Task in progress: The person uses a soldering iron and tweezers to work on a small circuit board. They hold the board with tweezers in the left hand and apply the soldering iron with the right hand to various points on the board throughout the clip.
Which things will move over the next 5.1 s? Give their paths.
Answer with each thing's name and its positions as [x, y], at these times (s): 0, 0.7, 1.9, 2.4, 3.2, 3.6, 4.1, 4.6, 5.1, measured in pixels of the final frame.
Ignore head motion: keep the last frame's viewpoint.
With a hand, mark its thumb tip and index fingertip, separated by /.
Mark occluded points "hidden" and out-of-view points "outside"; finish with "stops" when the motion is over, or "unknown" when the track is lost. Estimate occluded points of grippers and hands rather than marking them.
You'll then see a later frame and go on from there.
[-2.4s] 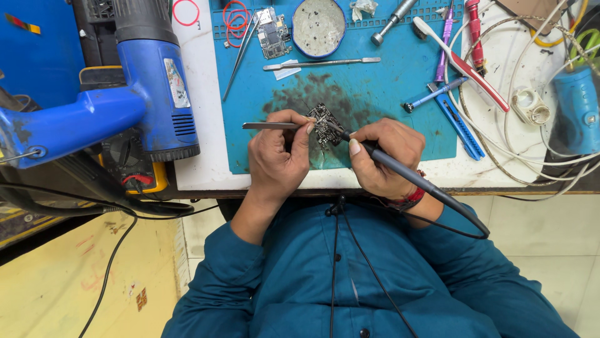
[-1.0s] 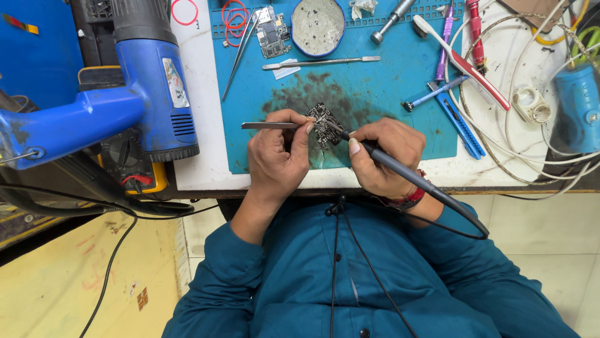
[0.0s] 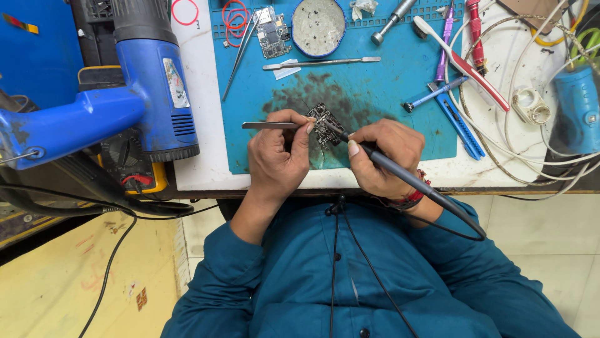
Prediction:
soldering iron with dark handle: [392, 166] [391, 167] [389, 167] [387, 164] [357, 155] [348, 151] [375, 145] [401, 155] [400, 163]
flat steel tweezers: [277, 126] [278, 126] [278, 126] [280, 125] [265, 134] [259, 126] [265, 125] [268, 125] [282, 127]
left hand: [310, 123]/[304, 120] [310, 124]/[303, 120] [311, 123]/[304, 120] [310, 123]/[304, 118] [298, 129]/[289, 122] [293, 123]/[284, 116] [298, 122]/[290, 115] [303, 122]/[296, 117] [312, 126]/[305, 123]
right hand: [352, 141]/[356, 139] [351, 142]/[356, 139] [352, 143]/[357, 140] [357, 134]/[356, 119] [328, 148]/[340, 109] [322, 148]/[331, 106] [354, 125]/[367, 102] [364, 133]/[368, 127] [360, 143]/[365, 143]

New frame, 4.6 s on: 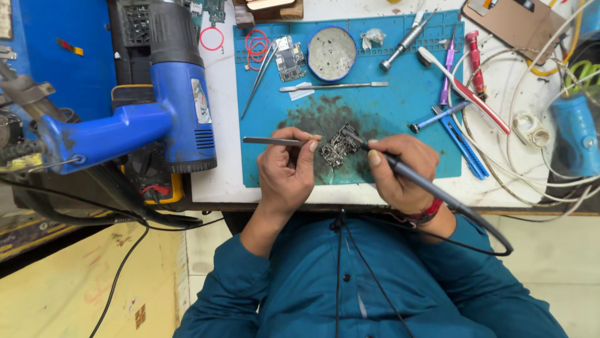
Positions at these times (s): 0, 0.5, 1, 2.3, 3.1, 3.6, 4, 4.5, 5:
flat steel tweezers: [280, 142] [294, 144] stops
left hand: [313, 140]/[307, 135] [322, 144]/[316, 141] [324, 144]/[317, 141] stops
right hand: [372, 151]/[376, 145] [368, 160]/[373, 161] stops

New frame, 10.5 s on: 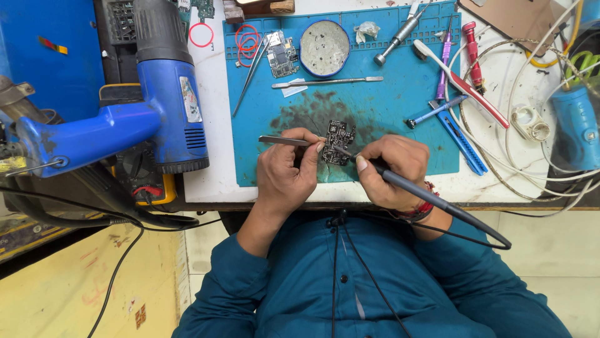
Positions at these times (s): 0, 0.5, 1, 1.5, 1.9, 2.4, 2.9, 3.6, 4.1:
small black circuit board: [337, 143] [336, 142] [334, 139] [337, 139] [335, 136] [335, 134] stops
soldering iron with dark handle: [399, 180] [388, 172] [368, 171] [384, 163] [404, 162] [401, 169] [398, 166] [417, 165] [554, 68]
flat steel tweezers: [292, 142] [291, 142] [291, 142] [290, 140] [288, 126] [291, 127] [288, 124] [285, 121] [274, 122]
left hand: [321, 142]/[314, 139] [322, 142]/[314, 138] [320, 142]/[315, 138] [319, 140]/[314, 137] [317, 131]/[311, 129] [319, 131]/[312, 128] [316, 128]/[310, 126] [315, 126]/[308, 123] [306, 125]/[299, 119]
right hand: [360, 158]/[366, 159] [354, 144]/[362, 128] [339, 156]/[352, 121] [354, 142]/[362, 127] [370, 144]/[369, 139] [362, 149]/[363, 148] [358, 149]/[359, 147] [389, 129]/[394, 105] [435, 9]/[418, 2]

